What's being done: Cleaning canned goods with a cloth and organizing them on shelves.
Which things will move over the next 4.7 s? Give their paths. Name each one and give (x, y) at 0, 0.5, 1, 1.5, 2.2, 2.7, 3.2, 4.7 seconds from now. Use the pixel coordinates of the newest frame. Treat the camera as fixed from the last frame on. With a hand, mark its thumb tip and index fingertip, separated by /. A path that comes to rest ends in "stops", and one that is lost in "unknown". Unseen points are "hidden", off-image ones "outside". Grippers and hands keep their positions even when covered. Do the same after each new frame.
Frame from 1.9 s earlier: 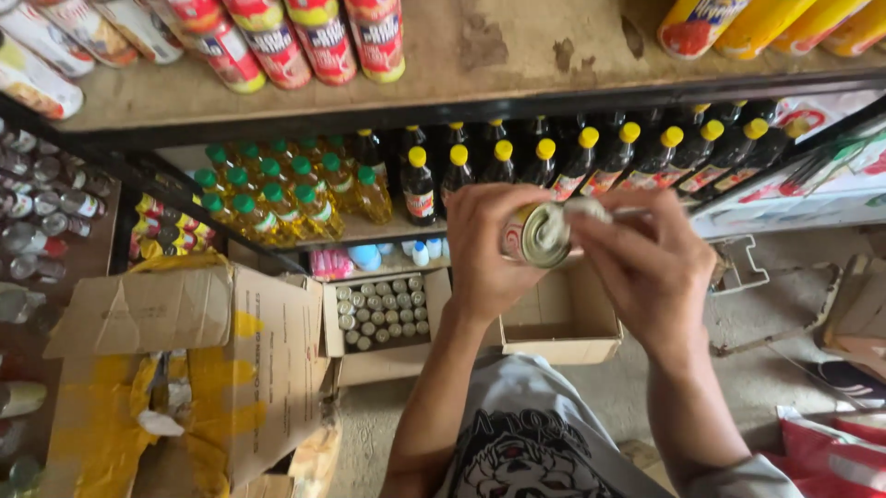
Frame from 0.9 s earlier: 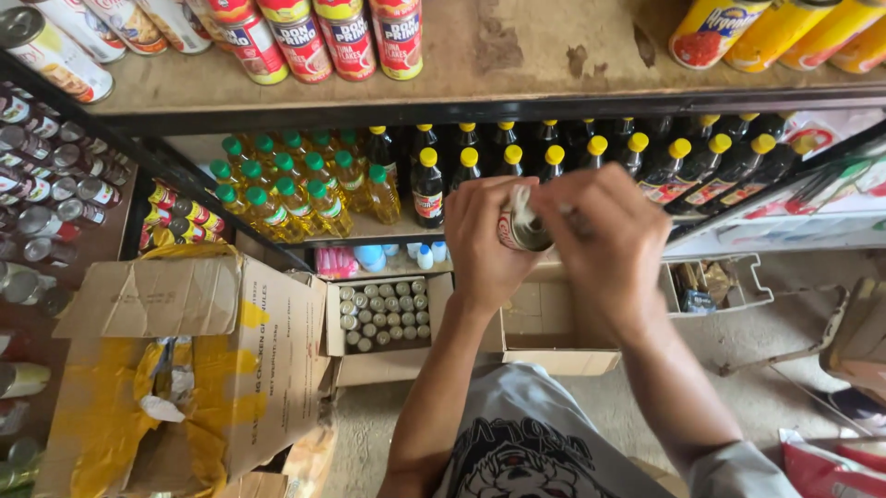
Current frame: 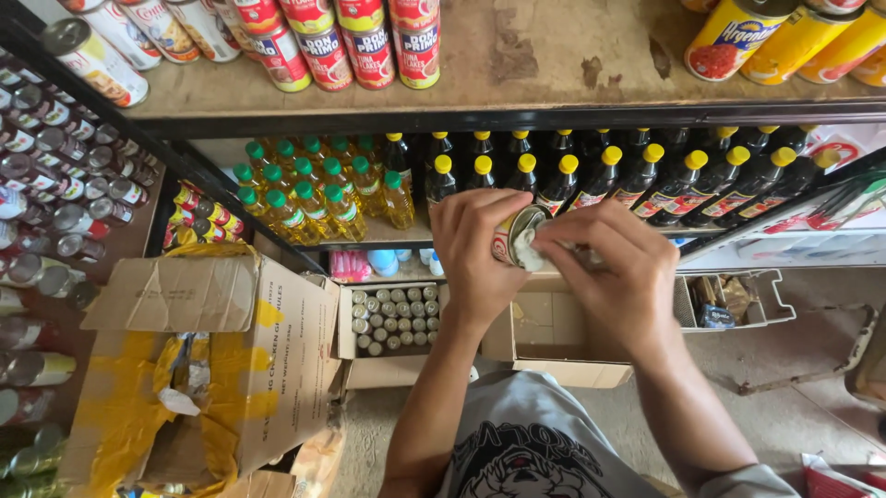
small white cloth: (530, 249) (566, 216) (530, 230) (535, 229) (602, 173) hidden hidden (459, 253)
white-label tuna can: (515, 238) (508, 212) (505, 199) (496, 196) (565, 144) outside outside hidden
left hand: (551, 220)/(530, 199) (499, 184)/(501, 164) (499, 183)/(531, 179) (485, 178)/(507, 173) (609, 165)/(576, 90) (568, 46)/(542, 8) (544, 44)/(539, 12) (412, 303)/(400, 293)
right hand: (536, 240)/(540, 235) (587, 216)/(591, 218) (541, 241)/(535, 250) (549, 229)/(542, 235) (576, 199)/(580, 121) outside outside (462, 257)/(453, 248)

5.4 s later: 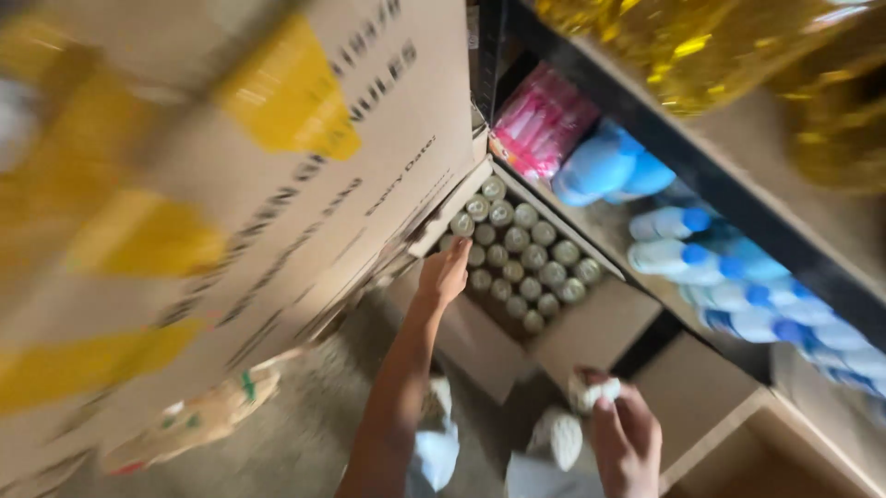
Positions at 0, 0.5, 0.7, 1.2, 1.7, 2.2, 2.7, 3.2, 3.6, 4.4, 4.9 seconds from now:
small white cloth: (595, 393) (615, 380) (750, 464) hidden hidden hidden hidden hidden hidden hidden hidden
white-label tuna can: (461, 224) (475, 242) (551, 294) hidden hidden hidden hidden hidden hidden hidden hidden
left hand: (461, 264)/(467, 244) (481, 257)/(472, 222) (544, 297)/(542, 251) unknown
right hand: (603, 398)/(589, 377) (627, 386)/(616, 371) (760, 479)/(760, 454) unknown

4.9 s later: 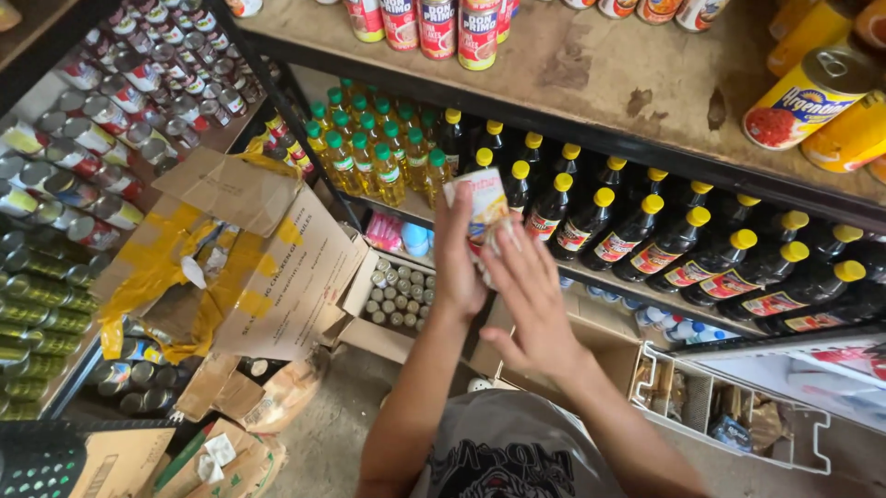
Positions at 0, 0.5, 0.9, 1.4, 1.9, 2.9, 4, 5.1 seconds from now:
small white cloth: (496, 238) (502, 262) (497, 273) (519, 262) (545, 250) (514, 237) (559, 214) (523, 226)
white-label tuna can: (482, 210) (496, 219) (491, 229) (528, 252) (504, 247) (523, 219) (507, 221) (493, 217)
left hand: (466, 194)/(477, 178) (467, 211)/(502, 201) (458, 216)/(508, 202) (565, 309)/(539, 220) (531, 248)/(518, 211) (533, 220)/(526, 191) (512, 210)/(513, 187) (511, 217)/(493, 184)
right hand: (480, 342)/(482, 253) (475, 348)/(477, 276) (478, 354)/(480, 279) (570, 303)/(562, 219) (564, 244)/(560, 247) (519, 238)/(510, 237) (573, 212)/(578, 208) (538, 239)/(527, 237)

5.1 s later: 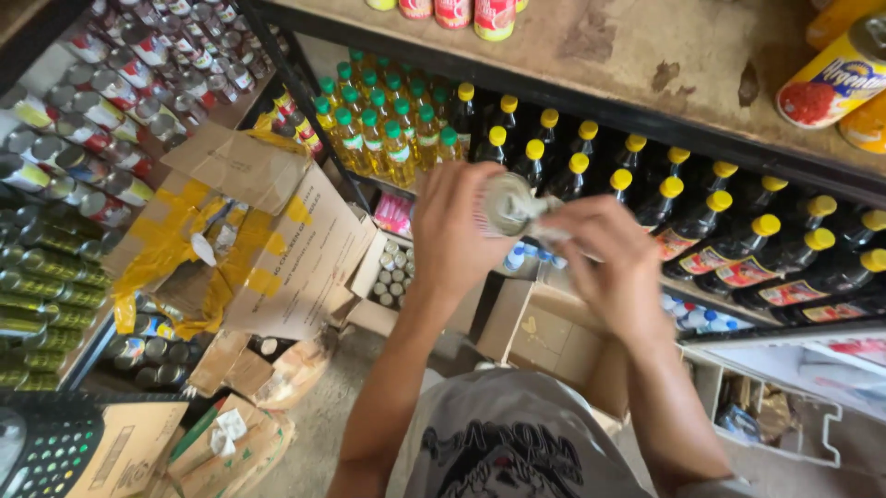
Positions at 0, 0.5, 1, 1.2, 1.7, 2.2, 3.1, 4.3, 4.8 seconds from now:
small white cloth: (534, 214) (517, 218) (484, 217) (479, 209) (573, 207) (659, 130) (653, 76) (410, 238) (432, 276)
white-label tuna can: (503, 205) (500, 197) (486, 193) (467, 188) (520, 169) (603, 98) outside hidden hidden
left hand: (521, 205)/(503, 171) (484, 180)/(526, 184) (471, 182)/(515, 189) (448, 170)/(483, 174) (528, 159)/(510, 127) (615, 109)/(603, 35) outside (373, 249)/(370, 239) (387, 289)/(386, 274)
right hand: (549, 229)/(538, 226) (532, 234)/(517, 236) (508, 232)/(484, 229) (511, 216)/(489, 212) (596, 218)/(573, 208) (671, 120)/(655, 111) (652, 79)/(657, 78) (411, 237)/(395, 226) (432, 277)/(428, 269)

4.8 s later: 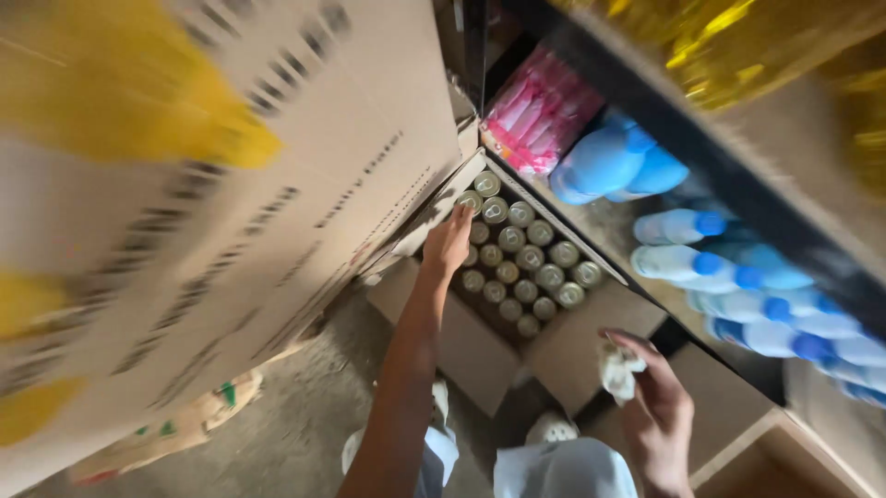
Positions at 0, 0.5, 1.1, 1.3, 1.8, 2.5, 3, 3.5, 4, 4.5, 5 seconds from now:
small white cloth: (619, 371) (666, 436) hidden hidden hidden hidden hidden hidden hidden hidden hidden
left hand: (459, 235)/(471, 208) (482, 235)/(472, 203) unknown
right hand: (620, 376)/(614, 339) (671, 456)/(674, 397) unknown

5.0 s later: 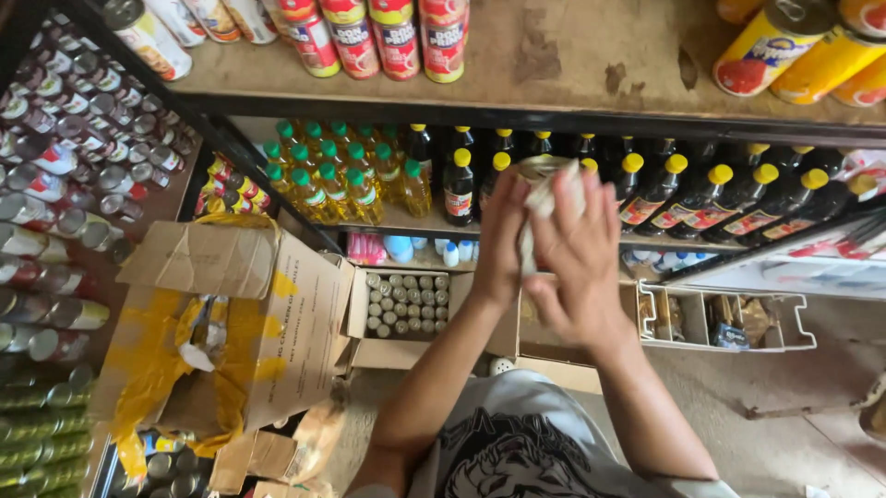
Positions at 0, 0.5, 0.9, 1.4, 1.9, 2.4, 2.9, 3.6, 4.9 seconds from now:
small white cloth: (540, 208) (538, 215) (559, 202) (547, 225) (509, 271) (553, 241) (523, 252) (527, 251) (558, 216)
white-label tuna can: (537, 205) (535, 221) (538, 217) (526, 199) (521, 197) (535, 206) (526, 209) (525, 202) (531, 219)
left hand: (521, 184)/(547, 178) (513, 195)/(555, 182) (543, 214)/(563, 170) (515, 188)/(538, 165) (493, 176)/(531, 160) (529, 200)/(539, 182) (502, 182)/(527, 170) (514, 181)/(531, 168) (548, 225)/(541, 186)
right hand: (522, 292)/(527, 205) (531, 296)/(533, 201) (545, 288)/(561, 174) (540, 234)/(564, 210) (529, 263)/(510, 262) (573, 245)/(570, 257) (535, 261)/(523, 252) (540, 255)/(532, 264) (576, 210)/(574, 198)

